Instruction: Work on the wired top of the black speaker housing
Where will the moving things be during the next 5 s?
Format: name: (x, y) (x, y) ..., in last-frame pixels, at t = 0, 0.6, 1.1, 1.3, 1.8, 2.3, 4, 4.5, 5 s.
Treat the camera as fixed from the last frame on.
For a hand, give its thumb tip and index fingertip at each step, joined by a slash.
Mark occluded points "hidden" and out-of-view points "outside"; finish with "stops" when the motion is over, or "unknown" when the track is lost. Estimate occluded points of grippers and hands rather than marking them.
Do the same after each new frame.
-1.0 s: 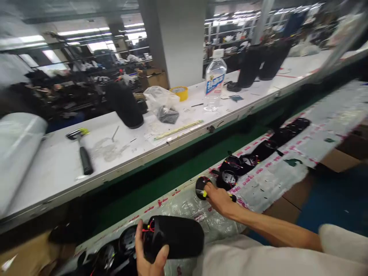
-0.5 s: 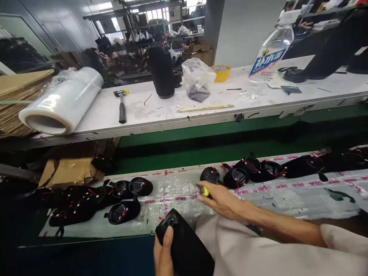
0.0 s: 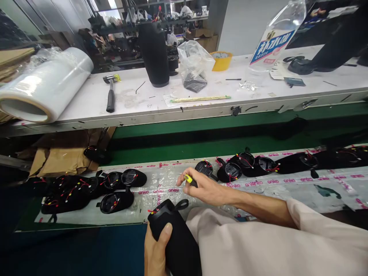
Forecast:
black cylindrical speaker housing: hidden (182, 239) (181, 244) (182, 247) (184, 249) (182, 247) (182, 251) stops
yellow and black hand tool: (190, 181) (186, 209) (186, 213) (187, 216) (187, 219) (182, 215) stops
right hand: (182, 193)/(180, 186) (186, 211)/(189, 203) (185, 214)/(188, 207) (189, 211)/(188, 209) (192, 206)/(189, 211) (179, 224)/(184, 209) (182, 222)/(184, 213) (184, 221)/(186, 212) (184, 221)/(187, 212)

